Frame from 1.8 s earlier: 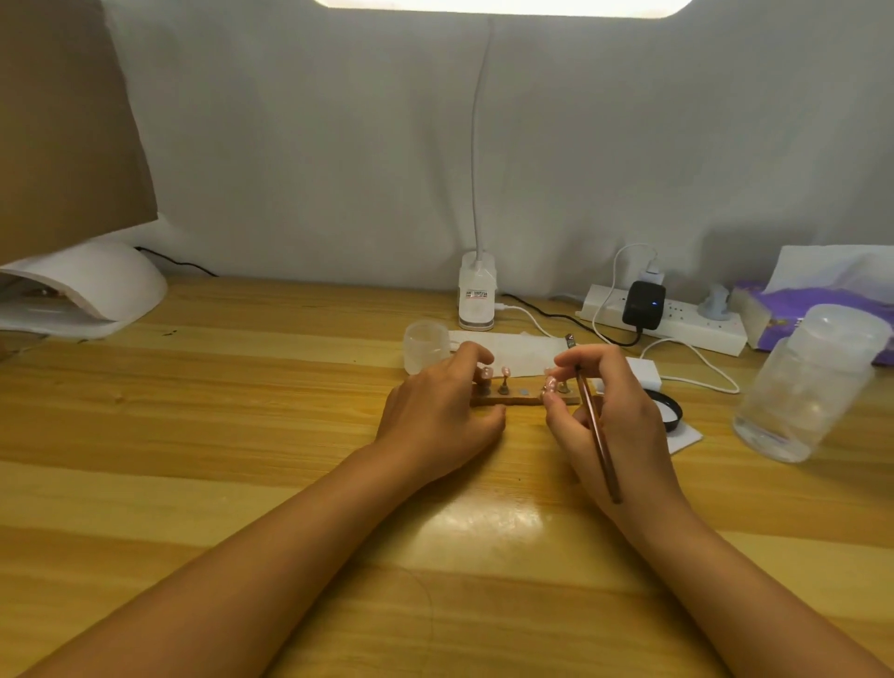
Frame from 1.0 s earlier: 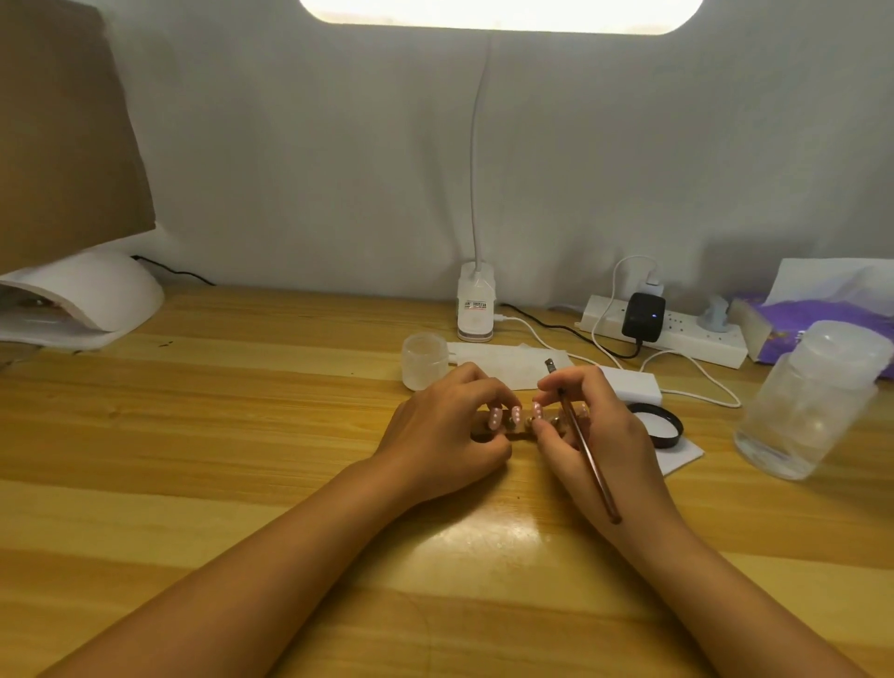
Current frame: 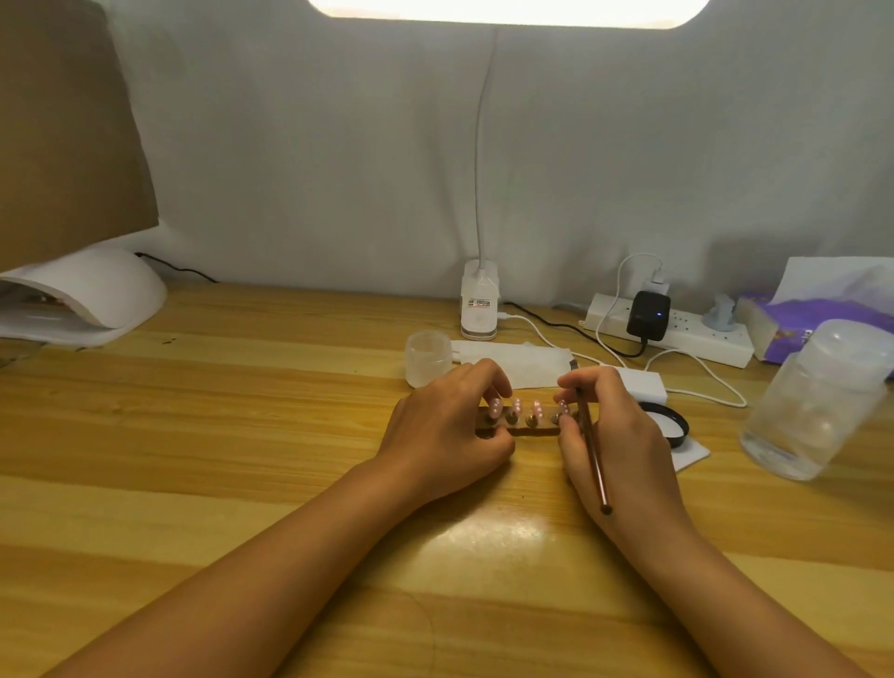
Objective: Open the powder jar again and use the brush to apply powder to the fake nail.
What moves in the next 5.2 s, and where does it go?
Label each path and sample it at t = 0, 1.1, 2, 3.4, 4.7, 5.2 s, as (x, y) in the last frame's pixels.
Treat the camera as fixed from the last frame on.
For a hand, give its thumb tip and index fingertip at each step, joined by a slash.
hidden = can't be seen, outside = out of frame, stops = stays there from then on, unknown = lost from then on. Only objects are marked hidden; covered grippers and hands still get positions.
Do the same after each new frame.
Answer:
rose-gold nail brush: (591, 440) (584, 442) (575, 449) (646, 441) (629, 444) (639, 427)
wooden nail stand base: (528, 425) (524, 398) stops
pink fake nail on metal holder: (535, 414) hidden (520, 380) stops
pink fake nail on metal holder: (560, 412) (544, 411) hidden (522, 421) stops
left hand: (512, 424)/(512, 391) (528, 425)/(522, 392) (530, 432)/(534, 427) (519, 428)/(524, 420) stops
right hand: (560, 414)/(563, 377) (533, 417)/(546, 376) (522, 428)/(533, 384) (555, 404)/(565, 414) (541, 419)/(557, 424) (551, 391)/(564, 405)

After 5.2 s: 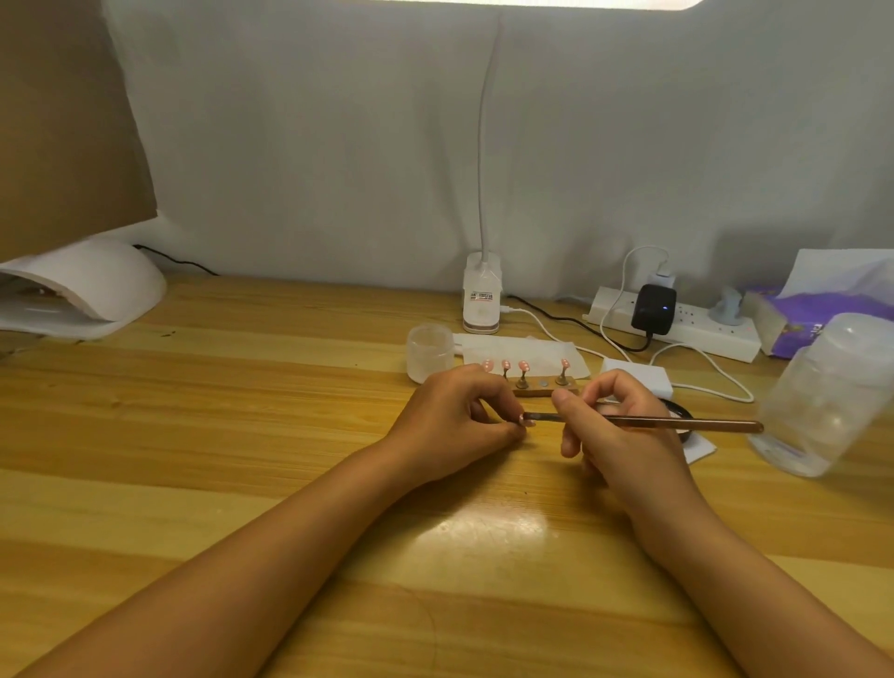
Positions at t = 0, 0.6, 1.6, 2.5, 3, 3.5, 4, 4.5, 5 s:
rose-gold nail brush: (645, 422) (655, 423) (655, 435) (638, 437) (637, 445) (632, 444) (643, 440) (643, 439) (651, 436)
right hand: (555, 385)/(569, 399) (565, 390)/(576, 402) (562, 384)/(570, 393) (545, 418)/(557, 423) (541, 414)/(556, 422) (536, 404)/(553, 415) (550, 398)/(564, 410) stops

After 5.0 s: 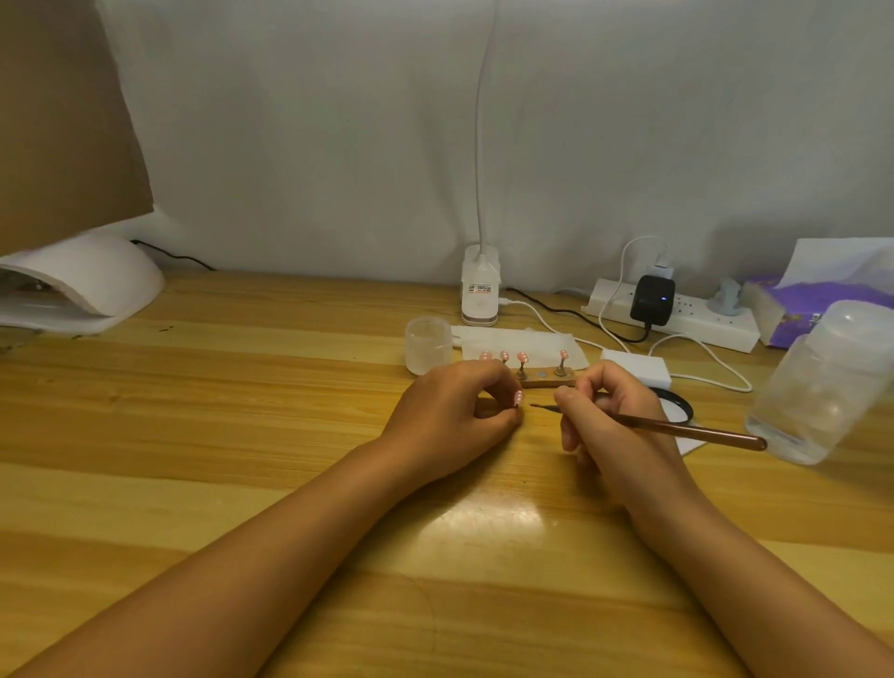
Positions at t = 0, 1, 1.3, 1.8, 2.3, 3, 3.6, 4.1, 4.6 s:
rose-gold nail brush: (650, 425) (611, 429) (612, 409) (612, 413) (600, 399) (653, 424) (643, 412) stops
small frosted powder jar: (427, 344) (441, 351) (466, 345) (514, 375) (519, 377) (397, 341) stops
left hand: (521, 411)/(521, 401) (466, 362)/(413, 310) (491, 368)/(442, 308) (532, 412)/(504, 332) (533, 417)/(511, 333) (410, 346)/(368, 308) (523, 404)/(508, 398) (527, 412)/(529, 407) (521, 414)/(525, 408)
right hand: (555, 386)/(564, 403) (542, 383)/(549, 375) (561, 381)/(539, 356) (547, 383)/(557, 388) (545, 376)/(554, 379) (588, 360)/(594, 360) (574, 364)/(573, 376) (553, 383)/(563, 397) (554, 398)/(567, 404)

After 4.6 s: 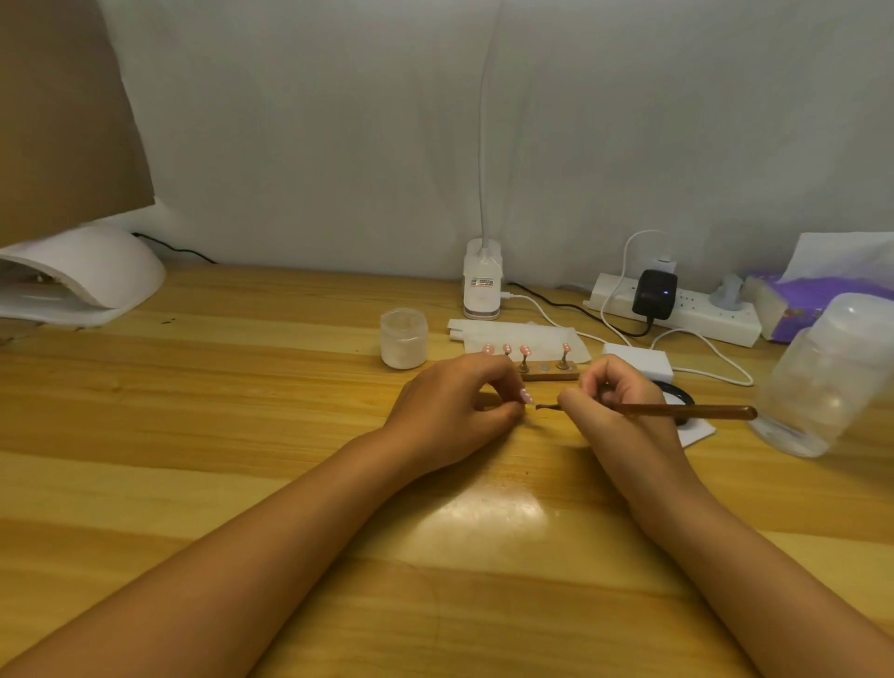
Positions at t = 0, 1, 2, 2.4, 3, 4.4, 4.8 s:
rose-gold nail brush: (647, 410) (639, 414) (638, 414) (647, 413) (646, 417) (609, 430) (594, 433)
wooden nail stand base: (535, 372) (535, 372) (535, 372) (535, 372) (535, 372) (531, 380) (531, 394)
pink fake nail on metal holder: (524, 358) (524, 358) (524, 358) (524, 358) (524, 358) (530, 367) (536, 386)
pink fake nail on metal holder: (527, 397) (525, 398) (523, 401) (529, 403) (535, 397) (573, 373) (564, 382)
left hand: (523, 406)/(528, 401) (525, 409)/(521, 404) (528, 412)/(521, 404) (530, 412)/(523, 404) (530, 409)/(531, 398) (505, 386)/(501, 367) (504, 400)/(516, 377)
right hand: (556, 390)/(569, 397) (548, 397)/(562, 397) (546, 389)/(553, 388) (554, 390)/(559, 380) (577, 353)/(565, 354) (564, 382)/(575, 359) (562, 384)/(567, 362)

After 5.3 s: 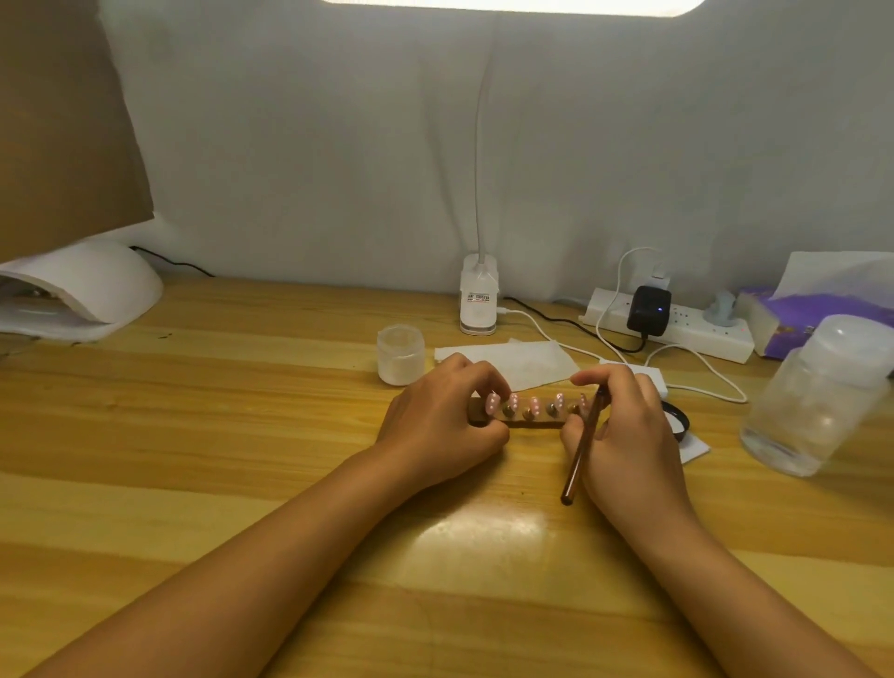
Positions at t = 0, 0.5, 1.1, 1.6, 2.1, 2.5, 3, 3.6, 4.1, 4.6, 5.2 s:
rose-gold nail brush: (584, 445) (596, 442) (612, 456) (609, 465) (630, 447) (640, 432) (646, 434) (640, 443) (652, 428) stops
wooden nail stand base: (532, 418) (530, 416) (515, 396) (535, 399) stops
pink fake nail on metal holder: (534, 408) (527, 405) (512, 382) stops
pink fake nail on metal holder: (556, 405) (551, 402) (533, 380) stops
pink fake nail on metal holder: (583, 405) (577, 399) hidden hidden (529, 418) stops
left hand: (506, 421)/(515, 395) (505, 413)/(509, 393) (513, 397)/(503, 363) (532, 427)/(532, 411) (529, 430)/(529, 422) (530, 425)/(531, 422) (526, 431)/(531, 424) stops
right hand: (565, 411)/(573, 374) (567, 397)/(576, 382) (541, 396)/(558, 398) (528, 408)/(547, 408) (566, 369)/(554, 392) (557, 381)/(560, 388) (549, 395)/(563, 412) (537, 408)/(556, 417) (551, 387)/(566, 414) (558, 402)/(570, 417) (558, 402)/(571, 419)

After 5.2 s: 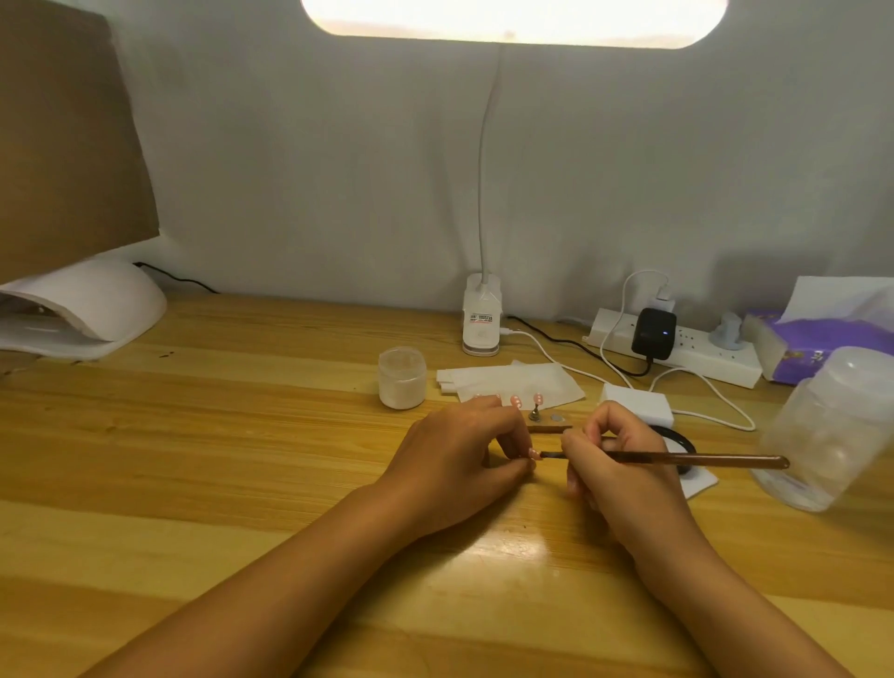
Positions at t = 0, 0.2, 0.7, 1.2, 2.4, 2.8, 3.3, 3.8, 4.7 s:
rose-gold nail brush: (664, 459) (649, 465) (644, 466) (652, 479) (659, 468) (651, 464) (652, 469) (655, 471) (662, 472)
right hand: (561, 431)/(575, 449) (544, 429)/(561, 450) (541, 431)/(560, 447) (557, 420)/(573, 419) (555, 434)/(567, 433) (549, 445)/(561, 440) stops

